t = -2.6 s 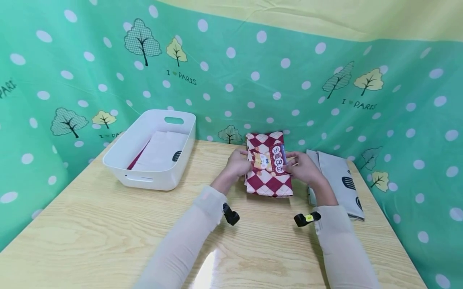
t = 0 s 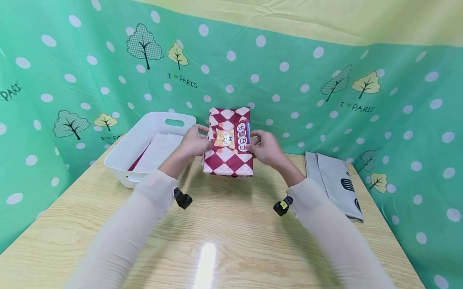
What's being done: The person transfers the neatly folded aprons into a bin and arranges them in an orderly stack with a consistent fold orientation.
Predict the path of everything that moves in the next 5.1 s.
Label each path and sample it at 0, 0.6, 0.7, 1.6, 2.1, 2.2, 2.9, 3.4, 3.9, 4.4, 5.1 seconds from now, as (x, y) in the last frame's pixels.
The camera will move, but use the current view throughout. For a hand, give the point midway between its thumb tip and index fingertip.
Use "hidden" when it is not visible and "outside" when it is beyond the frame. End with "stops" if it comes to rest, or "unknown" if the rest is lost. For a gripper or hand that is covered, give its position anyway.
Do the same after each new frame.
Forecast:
red and white checkered apron with cartoon dog: (229, 140) (214, 134) (212, 133) (186, 131) (176, 129) (174, 129) (163, 132) (161, 136) (164, 152) stops
left hand: (206, 138) (191, 131) (189, 131) (164, 129) (152, 126) (149, 125) (138, 128) (135, 132) (137, 132) (154, 132) (182, 133)
right hand: (245, 139) (231, 132) (229, 132) (204, 129) (192, 128) (190, 128) (180, 135) (177, 137) (184, 141) (193, 137) (216, 138)

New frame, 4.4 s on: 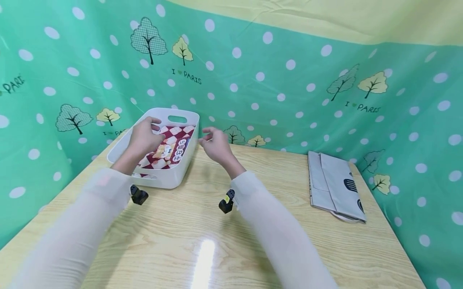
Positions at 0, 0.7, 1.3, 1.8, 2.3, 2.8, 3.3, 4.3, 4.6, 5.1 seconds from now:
light gray apron with black utensil print: (335, 185) (335, 185) (335, 185) (335, 185) (335, 185) (335, 185) (338, 180) (318, 181) (312, 181) (305, 180)
left hand: (157, 129) (186, 130) (214, 137) (233, 145) (248, 153) (257, 157) (258, 160) (276, 171) (277, 172) (279, 174)
right hand: (197, 135) (220, 136) (247, 139) (273, 145) (308, 154) (327, 170) (325, 180) (305, 180) (299, 181) (294, 178)

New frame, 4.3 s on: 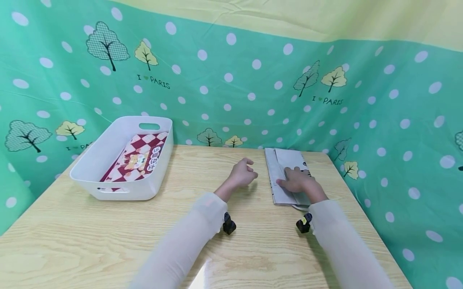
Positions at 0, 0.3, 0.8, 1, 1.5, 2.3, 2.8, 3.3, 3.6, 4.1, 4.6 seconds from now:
light gray apron with black utensil print: (291, 176) (285, 176) (279, 177) (278, 177) (279, 178) (281, 178) (280, 178) (279, 178) (280, 177) (276, 169) (262, 166)
left hand: (253, 169) (254, 170) (256, 172) (255, 172) (260, 176) (260, 177) (260, 177) (259, 175) (259, 173) (253, 165) (239, 161)
right hand: (281, 176) (275, 176) (270, 174) (270, 174) (274, 173) (298, 169) (296, 175) (294, 175) (294, 173) (289, 165) (278, 162)

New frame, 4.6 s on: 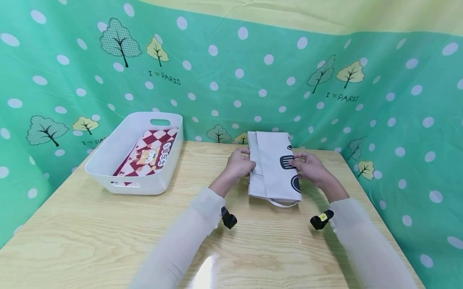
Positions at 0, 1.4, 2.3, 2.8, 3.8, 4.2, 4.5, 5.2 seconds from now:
light gray apron with black utensil print: (273, 165) (239, 166) (230, 153) (216, 146) (182, 140) (169, 139) (160, 137) (150, 135)
left hand: (249, 159) (215, 160) (203, 147) (189, 139) (153, 135) (141, 134) (133, 134) (120, 129)
right hand: (289, 160) (257, 162) (249, 147) (237, 139) (203, 131) (190, 130) (182, 129) (173, 129)

